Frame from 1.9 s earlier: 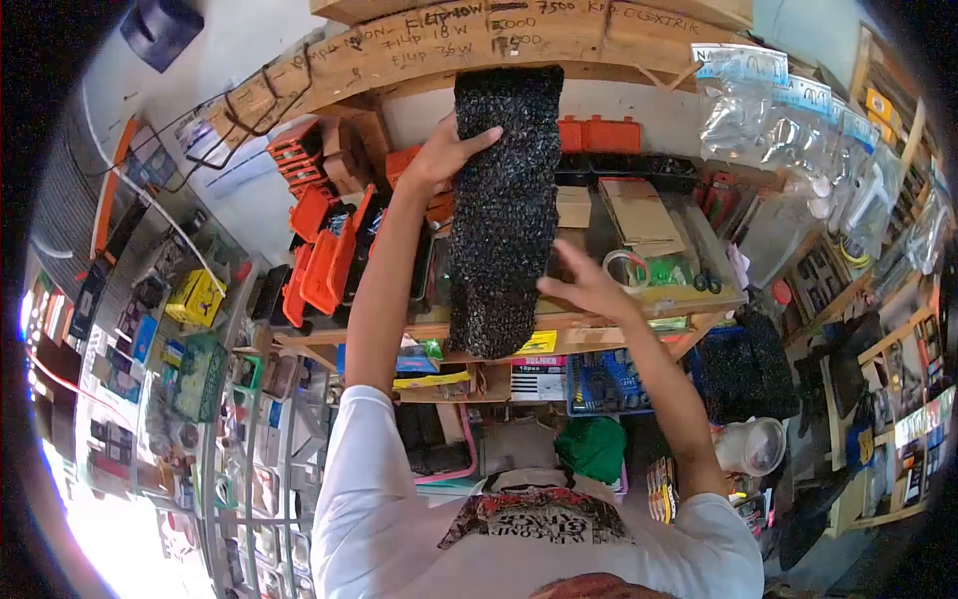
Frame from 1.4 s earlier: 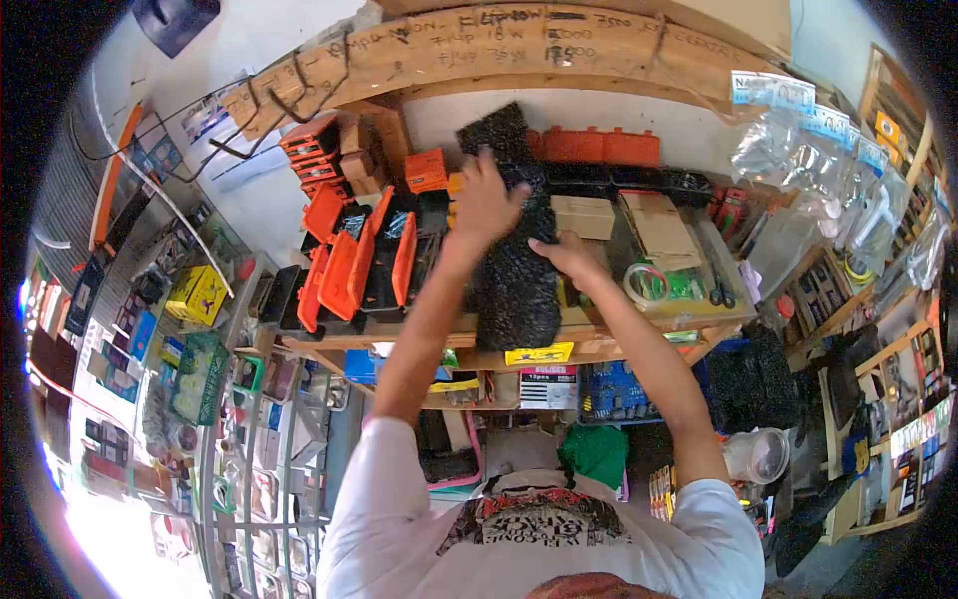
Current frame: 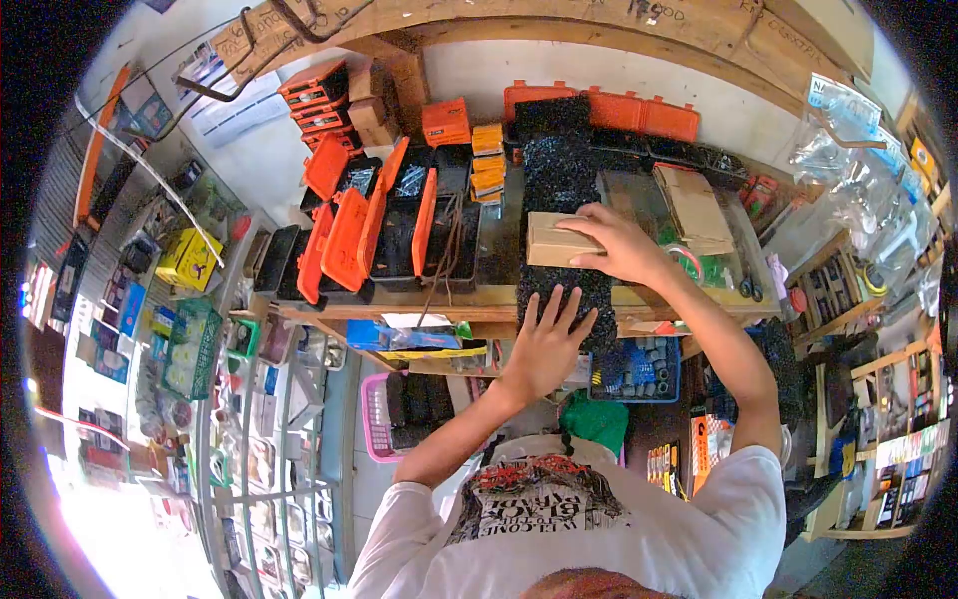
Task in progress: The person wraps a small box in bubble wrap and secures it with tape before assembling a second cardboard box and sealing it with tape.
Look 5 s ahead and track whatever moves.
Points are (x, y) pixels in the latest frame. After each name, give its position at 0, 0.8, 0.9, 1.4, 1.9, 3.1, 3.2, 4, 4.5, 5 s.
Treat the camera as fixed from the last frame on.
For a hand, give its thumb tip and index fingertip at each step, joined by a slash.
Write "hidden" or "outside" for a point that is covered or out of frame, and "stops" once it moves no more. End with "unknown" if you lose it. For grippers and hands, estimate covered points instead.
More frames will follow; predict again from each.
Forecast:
black bubble wrap sheet: (563, 207) (563, 205) (562, 205) (570, 226) (570, 212) (566, 206) (572, 211) (564, 211) (569, 219) (572, 219)
left hand: (573, 345)/(587, 310) (578, 241)/(578, 217) (581, 241)/(576, 216) (569, 239)/(554, 227) (562, 229)/(551, 226) (547, 249)/(535, 243) (552, 247)/(542, 245) (545, 237)/(525, 247) (540, 235)/(522, 242) (546, 231)/(533, 221)
right hand: (579, 262)/(564, 223) (586, 286)/(595, 234) (588, 264)/(597, 238) (610, 240)/(613, 237) (609, 260)/(615, 258) (597, 267)/(613, 256) (593, 261)/(600, 242) (596, 241)/(593, 245) (589, 236)/(587, 243) (586, 234)/(599, 257)

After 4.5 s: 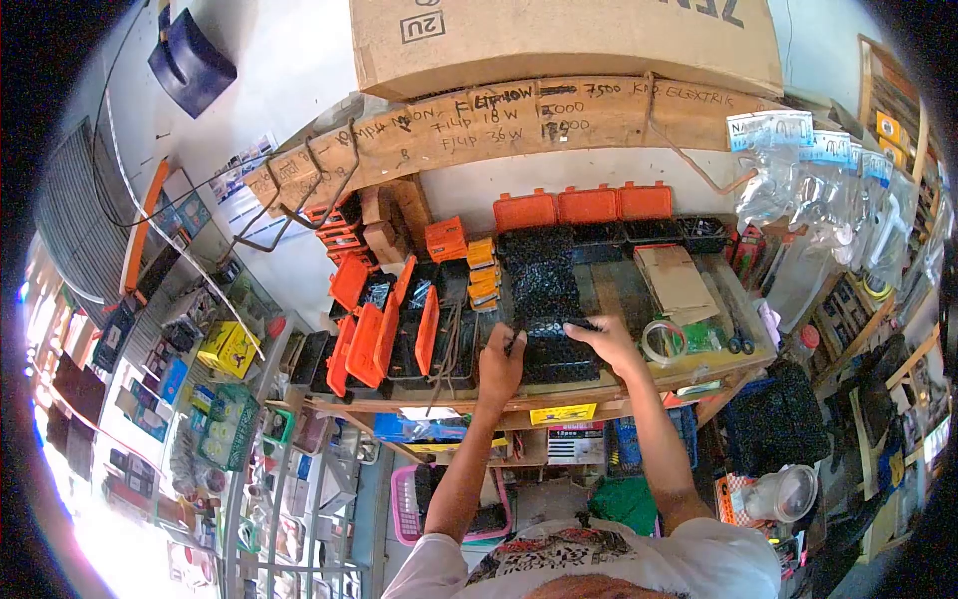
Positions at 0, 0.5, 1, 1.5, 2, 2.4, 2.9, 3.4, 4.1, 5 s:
black bubble wrap sheet: (548, 316) (550, 316) (551, 312) (553, 317) (559, 312) (548, 330) (554, 341) (550, 341) (536, 334) (545, 331)
left hand: (523, 333)/(509, 341) (524, 330)/(511, 324) (578, 379)/(559, 328) (563, 379)/(548, 333) (552, 380)/(552, 317) (549, 382)/(540, 337) (554, 389)/(542, 341) (562, 364)/(543, 326) (544, 309)/(545, 295) (564, 395)/(568, 370)
right hand: (567, 329)/(570, 335) (567, 327)/(584, 345) (569, 330)/(581, 344) (554, 374)/(563, 344) (554, 341)/(564, 334) (549, 341)/(556, 332) (548, 342)/(553, 335) (551, 342)/(556, 337) (542, 325)/(547, 316) (666, 359)/(669, 348)

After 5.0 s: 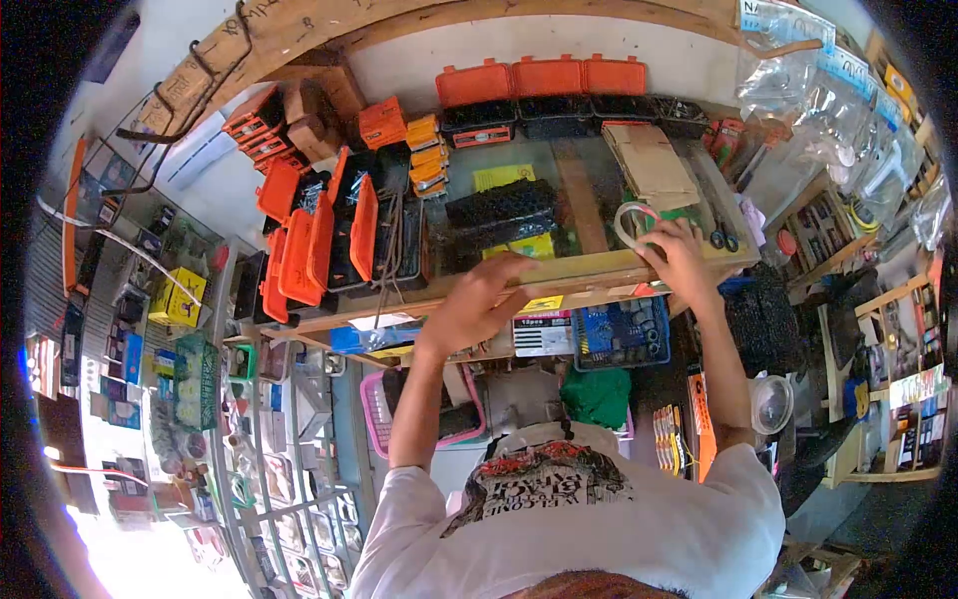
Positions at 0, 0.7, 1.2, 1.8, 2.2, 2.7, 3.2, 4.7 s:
roll of clear tape: (639, 226) (565, 260) (542, 425) (529, 438) (500, 445) (507, 452) (498, 462) (529, 344)
black-handled scissors: (721, 232) (721, 232) (721, 232) (721, 232) (763, 222) (576, 400) (543, 433) (606, 255)
left hand: (531, 293)/(534, 262) (542, 267)/(532, 243) (534, 391)/(528, 384) (505, 393)/(530, 396) (491, 411)/(493, 404) (503, 415)/(499, 407) (488, 422)/(496, 407) (513, 339)/(468, 336)
right hand: (645, 248)/(648, 237) (577, 296)/(581, 280) (550, 442)/(551, 431) (722, 237)/(735, 224) (764, 232)/(770, 210) (613, 423)/(586, 387) (584, 439)/(561, 422) (533, 370)/(532, 343)

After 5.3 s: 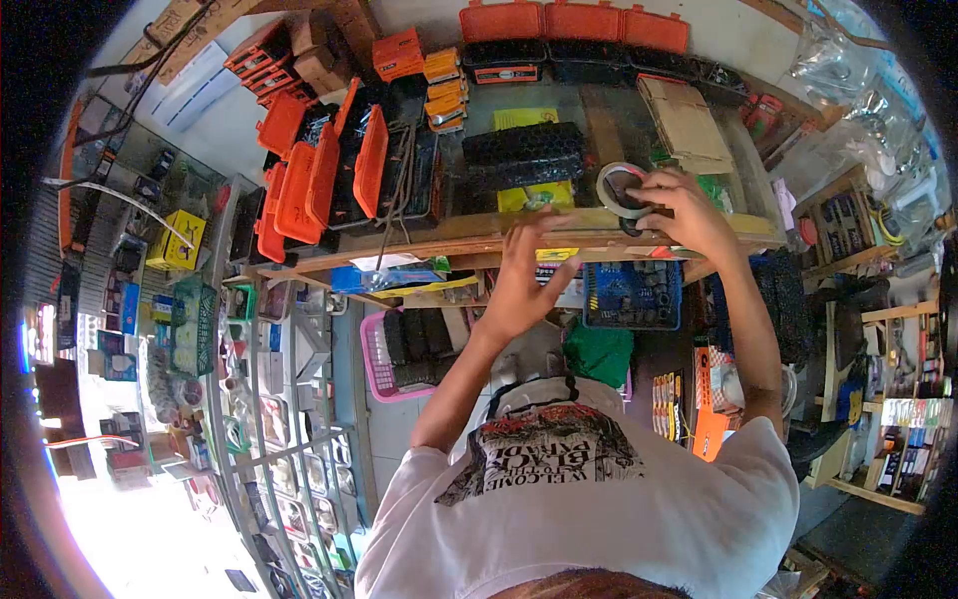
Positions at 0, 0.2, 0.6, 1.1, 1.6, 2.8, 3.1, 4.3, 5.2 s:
black bubble wrap sheet: (522, 156) (522, 156) (522, 156) (522, 156) (518, 155) (533, 159) (533, 170) (531, 174) (542, 171)
left hand: (576, 264)/(560, 220) (544, 264)/(553, 230) (523, 262)/(569, 242) (533, 195)/(540, 174) (484, 121)/(487, 119) (528, 140)/(510, 121) (528, 162)/(522, 148) (527, 188)/(525, 151) (518, 208)/(538, 173)
right hand: (648, 219)/(634, 192) (624, 231)/(619, 200) (596, 272)/(571, 252) (599, 188)/(601, 150) (529, 222)/(525, 165) (519, 229)/(537, 165) (521, 230)/(538, 173) (544, 169)/(538, 151) (527, 327)/(510, 306)

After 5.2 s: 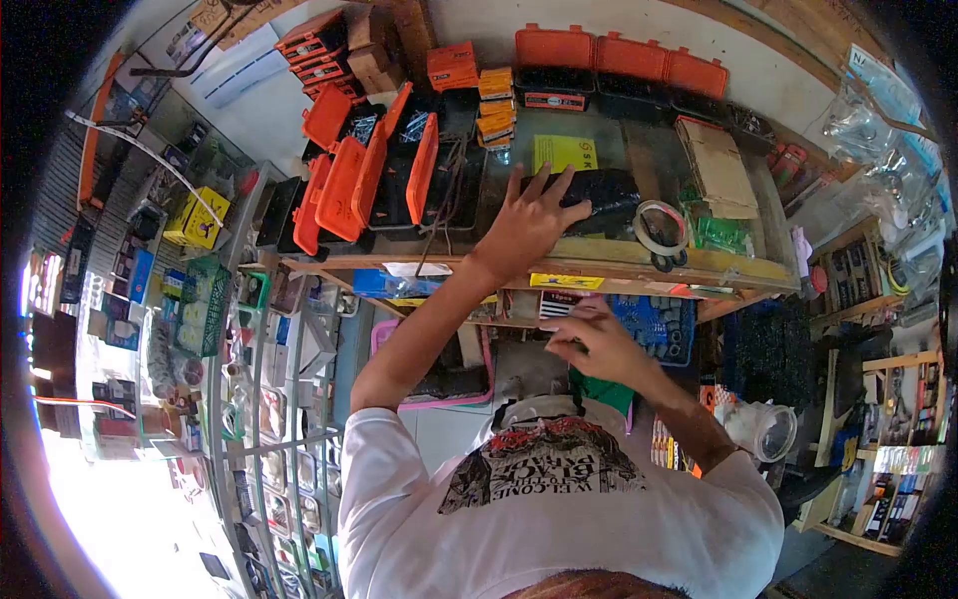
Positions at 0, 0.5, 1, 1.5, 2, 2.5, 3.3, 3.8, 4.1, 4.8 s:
black bubble wrap sheet: (587, 201) (583, 205) (541, 347) (462, 378) (386, 349) stops
left hand: (559, 234)/(583, 202) (572, 232)/(585, 174) (521, 380)/(492, 329) (439, 393)/(435, 394) (416, 374)/(404, 370) (416, 373)/(392, 371) (398, 372)/(377, 377) (515, 495)/(507, 498) (484, 451)/(477, 449) (516, 400)/(514, 395)
right hand: (556, 349)/(544, 327) (534, 389)/(524, 372) (557, 398)/(549, 364) (465, 384)/(470, 378) (375, 350)/(394, 335) (390, 342)/(396, 316) (419, 362)/(410, 346) (587, 401)/(595, 397) (591, 368)/(589, 366) (725, 189)/(744, 198)

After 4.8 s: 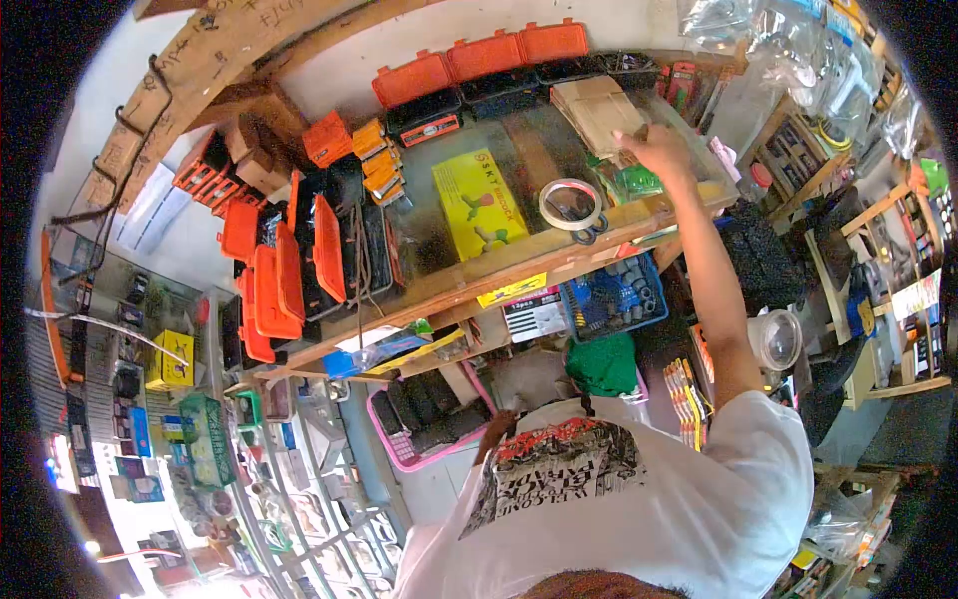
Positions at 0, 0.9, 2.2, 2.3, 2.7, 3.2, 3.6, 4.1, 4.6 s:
foldable brown cardboard box: (602, 115) (738, 255) (666, 318) (662, 320) (654, 313) (649, 326) (644, 340) (629, 386) (632, 392)
left hand: (520, 416)/(517, 412) (633, 161)/(628, 125) (677, 320)/(660, 255) (663, 329)/(639, 266) (649, 348)/(612, 286) (653, 354)/(641, 317) (650, 349)/(643, 320) (619, 397)/(624, 372) (619, 410)/(629, 378)
right hand: (620, 137)/(644, 136) (791, 274)/(782, 266) (713, 318)/(708, 315) (712, 317)/(705, 311) (703, 322)/(709, 277) (691, 319)/(686, 296) (679, 324)/(676, 320) (649, 374)/(639, 363) (651, 382)/(644, 371)

